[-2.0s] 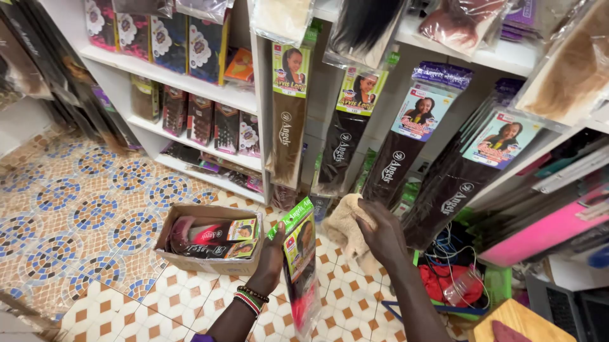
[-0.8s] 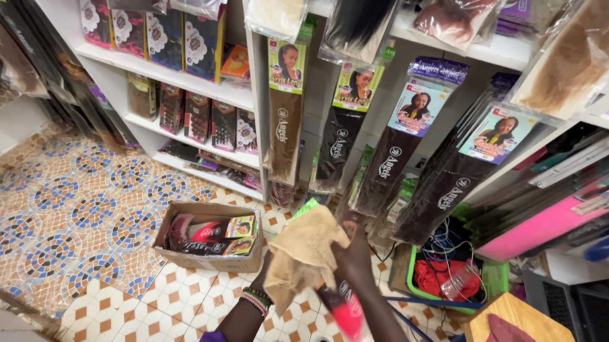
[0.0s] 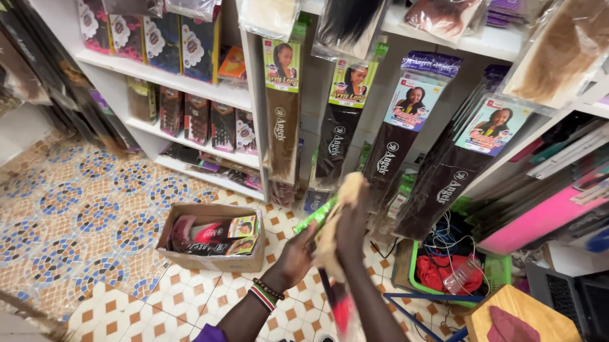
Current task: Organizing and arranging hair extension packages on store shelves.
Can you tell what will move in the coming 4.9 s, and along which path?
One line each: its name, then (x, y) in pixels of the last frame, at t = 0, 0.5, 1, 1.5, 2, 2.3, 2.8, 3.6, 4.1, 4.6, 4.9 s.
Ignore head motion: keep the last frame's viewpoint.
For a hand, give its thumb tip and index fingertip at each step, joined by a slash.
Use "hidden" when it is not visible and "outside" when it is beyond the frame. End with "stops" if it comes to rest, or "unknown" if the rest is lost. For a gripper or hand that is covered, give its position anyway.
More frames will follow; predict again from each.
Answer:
black and pink hair extension pack: (331, 280) (324, 276) (335, 295) (334, 255) (335, 260) (310, 215) (320, 234) (298, 214) (299, 217) (316, 225) (303, 235)
beige wiping cloth: (335, 228) (326, 223) (320, 226) (296, 238) (285, 247) (320, 226) (339, 248) (318, 231) (303, 233) (300, 227) (318, 251)
left hand: (309, 223)/(328, 217) (298, 217)/(321, 211) (300, 218)/(323, 213) (269, 207)/(309, 202) (288, 218)/(315, 213) (284, 206)/(309, 200) (271, 195)/(302, 183) (246, 203)/(278, 184) (255, 206)/(286, 191) (277, 222)/(299, 212) (253, 218)/(287, 201)
right hand: (343, 205)/(358, 183) (327, 215)/(329, 205) (330, 215)/(346, 185) (310, 220)/(319, 189) (322, 229)/(332, 197) (330, 204)/(339, 181) (352, 224)/(345, 226) (293, 238)/(307, 195) (326, 200)/(339, 169) (292, 239)/(307, 201) (315, 233)/(328, 204)

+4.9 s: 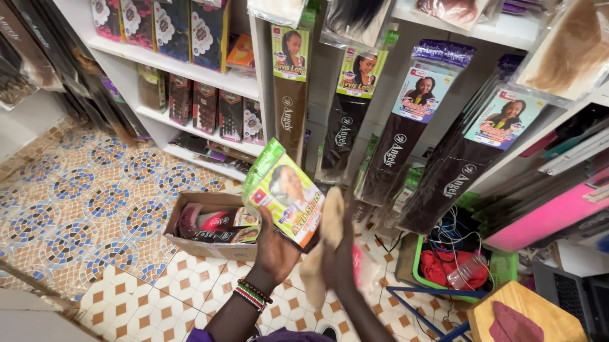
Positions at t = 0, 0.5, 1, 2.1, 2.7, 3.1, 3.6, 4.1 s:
black and pink hair extension pack: (309, 226) (313, 223) (283, 209) (313, 203) (302, 205) (259, 187) (268, 211) (261, 205)
beige wiping cloth: (324, 242) (339, 247) (301, 224) (332, 220) (326, 230) (323, 214) (318, 227) (323, 227)
left hand: (259, 208)/(293, 191) (264, 205)/(297, 192) (289, 224)/(309, 218) (299, 223)/(326, 214) (289, 214)/(307, 203) (308, 222)/(321, 216) (295, 222)/(310, 218) (296, 227)/(310, 222)
right hand: (321, 225)/(335, 195) (348, 223)/(352, 219) (303, 231)/(310, 195) (308, 250)/(315, 217) (330, 221)/(334, 199) (342, 219)/(347, 200) (307, 225)/(319, 190) (298, 230)/(311, 196)

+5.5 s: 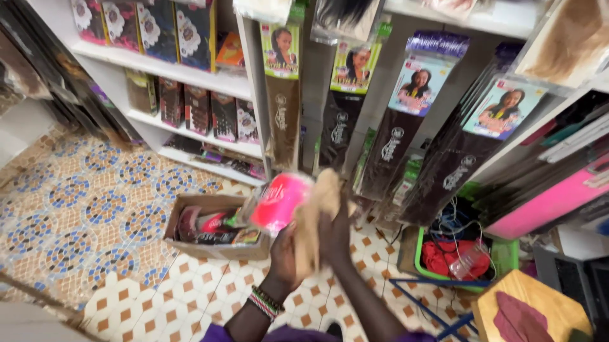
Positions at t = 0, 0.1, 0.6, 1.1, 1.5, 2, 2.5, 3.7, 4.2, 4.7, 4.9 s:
black and pink hair extension pack: (276, 204) (276, 204) (295, 209) (293, 213) (319, 214) (302, 219) (326, 198) (326, 305) (316, 187) (320, 182) (318, 211)
beige wiping cloth: (314, 219) (318, 216) (345, 226) (336, 248) (345, 235) (350, 232) (304, 227) (318, 216) (307, 228) (301, 228) (331, 235)
left hand: (289, 229)/(298, 216) (289, 220)/(303, 207) (301, 221)/(311, 214) (306, 224)/(304, 213) (308, 240)/(286, 226) (307, 220)/(311, 206) (291, 228)/(301, 191) (294, 215)/(321, 208) (271, 194)/(312, 176) (290, 197)/(315, 191) (294, 200)/(319, 195)
right hand: (326, 204)/(336, 181) (329, 207)/(333, 191) (357, 202)/(334, 202) (335, 216)/(335, 220) (348, 210)/(344, 208) (359, 208)/(348, 203) (291, 248)/(301, 196) (309, 220)/(335, 189) (297, 260)/(299, 217) (283, 252)/(297, 209) (339, 212)/(352, 191)

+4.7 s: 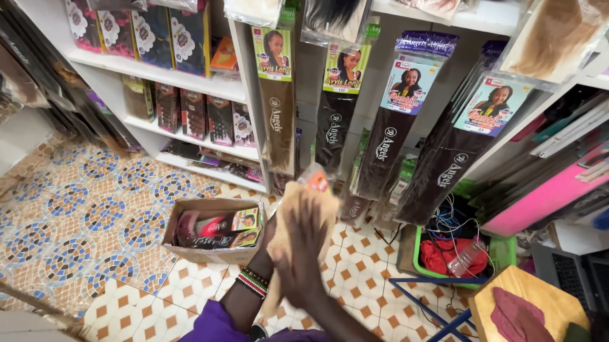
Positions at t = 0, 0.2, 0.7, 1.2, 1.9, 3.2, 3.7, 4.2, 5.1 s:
black and pink hair extension pack: (316, 182) (314, 211) (308, 206) (297, 197) (301, 202) (290, 193) (291, 192) (262, 181) (259, 191)
beige wiping cloth: (297, 228) (328, 235) (329, 225) (318, 226) (335, 232) (313, 220) (345, 244) (310, 236) (297, 246)
left hand: (286, 198)/(312, 191) (290, 201)/(315, 196) (296, 219)/(314, 205) (281, 203)/(310, 191) (321, 232)/(331, 224) (290, 214)/(312, 208) (297, 230)/(322, 216) (296, 213)/(327, 218) (263, 206)/(307, 212)
right hand: (279, 253)/(293, 209) (335, 212)/(348, 192) (342, 206)/(341, 194) (322, 208)/(336, 183) (334, 192)/(341, 187) (303, 229)/(308, 198) (354, 209)/(349, 206) (316, 234)/(322, 208) (293, 253)/(297, 221)

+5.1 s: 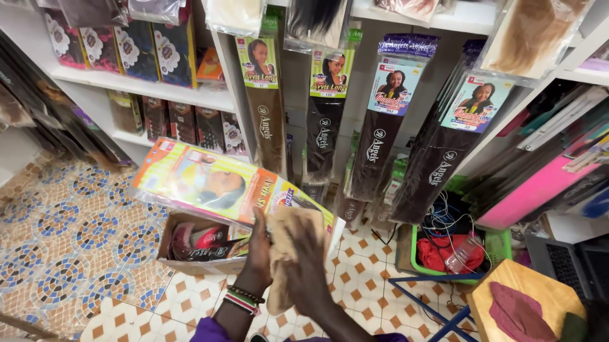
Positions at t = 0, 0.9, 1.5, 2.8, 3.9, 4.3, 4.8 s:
black and pink hair extension pack: (247, 195) (264, 161) (226, 176) (233, 196) (308, 230) (313, 206) (344, 236)
beige wiping cloth: (290, 247) (336, 218) (305, 227) (286, 253) (337, 225) (296, 226) (307, 213)
left hand: (253, 210)/(297, 213) (304, 223)/(314, 200) (287, 225)/(296, 219) (282, 228)/(283, 227) (323, 240)/(315, 199) (279, 210)/(300, 200) (277, 195)/(311, 187)
right hand: (286, 254)/(288, 222) (337, 179)/(334, 180) (303, 224)/(317, 200) (292, 226)/(315, 213) (333, 197)/(332, 190) (313, 207)/(330, 188) (297, 217)/(321, 183)

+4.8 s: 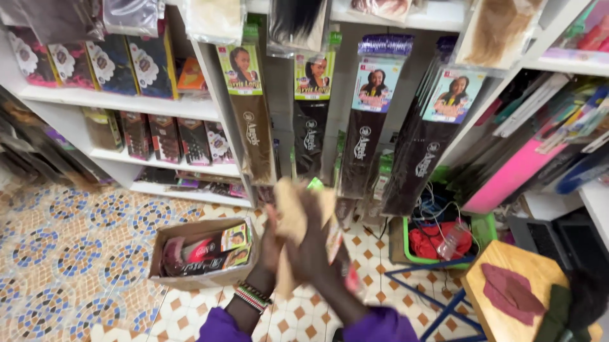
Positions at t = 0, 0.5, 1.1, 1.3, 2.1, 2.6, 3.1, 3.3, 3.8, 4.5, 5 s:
black and pink hair extension pack: (335, 242) (357, 264) (359, 293) (380, 291) (466, 318) (461, 288) (421, 261) (395, 258) (356, 198) (268, 35) outside
beige wiping cloth: (297, 223) (327, 219) (389, 246) (416, 260) (491, 313) (511, 319) (511, 319) (511, 319) (511, 319) hidden hidden
left hand: (265, 209)/(298, 197) (310, 221)/(328, 218) (373, 231)/(381, 226) (406, 245)/(412, 243) (479, 298)/(481, 299) (480, 261)/(480, 261) (436, 239)/(433, 212) (402, 230)/(400, 218) (353, 155)/(352, 139) outside outside
right hand: (288, 229)/(308, 192) (324, 210)/(353, 188) (416, 215)/(414, 216) (445, 235)/(444, 237) (491, 308)/(522, 317) (498, 287)/(484, 277) (444, 246)/(439, 238) (434, 226)/(430, 215) (364, 184)/(360, 175) (278, 72)/(288, 59) outside

